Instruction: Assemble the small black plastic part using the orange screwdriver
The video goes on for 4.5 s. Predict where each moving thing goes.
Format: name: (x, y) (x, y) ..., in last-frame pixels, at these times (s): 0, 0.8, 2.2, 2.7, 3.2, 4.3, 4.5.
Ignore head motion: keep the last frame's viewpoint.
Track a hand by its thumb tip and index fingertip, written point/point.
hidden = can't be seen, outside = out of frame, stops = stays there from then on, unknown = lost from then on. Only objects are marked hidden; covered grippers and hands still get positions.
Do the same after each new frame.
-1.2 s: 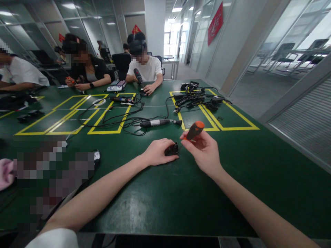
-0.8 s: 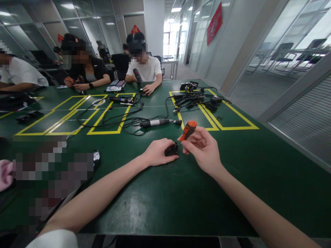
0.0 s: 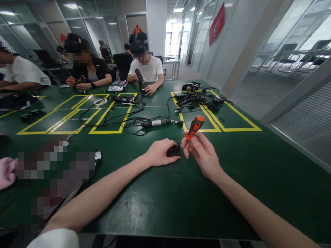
right hand: (191, 137)/(185, 135) (183, 141)/(184, 134) (183, 144)/(186, 144) (185, 143)/(182, 144) (184, 144)/(182, 146) (183, 145)/(185, 149) (185, 143)/(183, 146)

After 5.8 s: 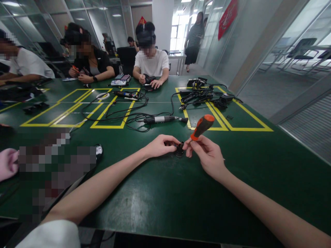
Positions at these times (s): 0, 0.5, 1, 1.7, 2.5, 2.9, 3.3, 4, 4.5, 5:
orange and black screwdriver: (201, 128) (200, 125) (200, 124) (202, 126) (202, 127) (200, 132) (205, 131) (195, 135) (207, 128) (202, 128)
left hand: (175, 150)/(181, 148) (175, 149)/(181, 148) (175, 149)/(180, 147) (175, 149)/(181, 147) (179, 155)/(181, 148) (181, 156)/(181, 148) (181, 158)/(180, 149) (181, 155)/(179, 150) stops

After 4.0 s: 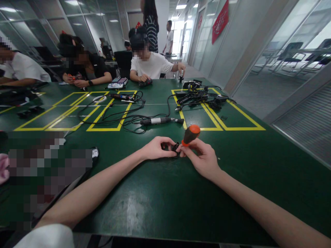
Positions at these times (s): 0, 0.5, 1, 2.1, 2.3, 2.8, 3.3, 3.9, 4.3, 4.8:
orange and black screwdriver: (190, 136) (201, 129) (196, 129) (195, 124) (196, 126) (194, 131) (202, 130) (194, 131) (198, 129) (201, 129)
right hand: (181, 147)/(181, 149) (184, 143)/(184, 143) (180, 145)/(183, 145) (184, 141)/(181, 144) (185, 142)/(180, 144) (181, 144)/(183, 147) (184, 142)/(186, 145) (185, 144)/(181, 145) (187, 141)/(183, 145) (188, 140)/(184, 143)

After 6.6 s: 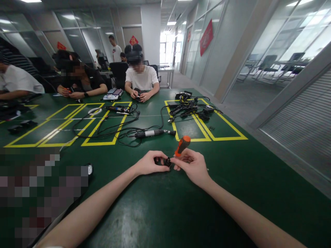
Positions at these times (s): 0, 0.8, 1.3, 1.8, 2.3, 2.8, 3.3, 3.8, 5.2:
right hand: (168, 162)/(173, 161) (172, 157)/(171, 162) (173, 158)/(172, 160) (172, 158)/(172, 160) (172, 160)/(172, 160) (173, 159)/(171, 158) (175, 156)/(169, 160) (171, 159)/(175, 163) (174, 158)/(171, 159)

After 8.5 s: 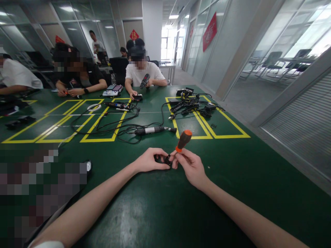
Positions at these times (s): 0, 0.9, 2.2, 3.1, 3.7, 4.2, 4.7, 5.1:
right hand: (176, 154)/(172, 159) (173, 156)/(174, 157) (174, 154)/(171, 159) (172, 157)/(172, 159) (174, 155)/(175, 157) (174, 155)/(175, 156) (174, 156)/(176, 156) (177, 154)/(176, 153)

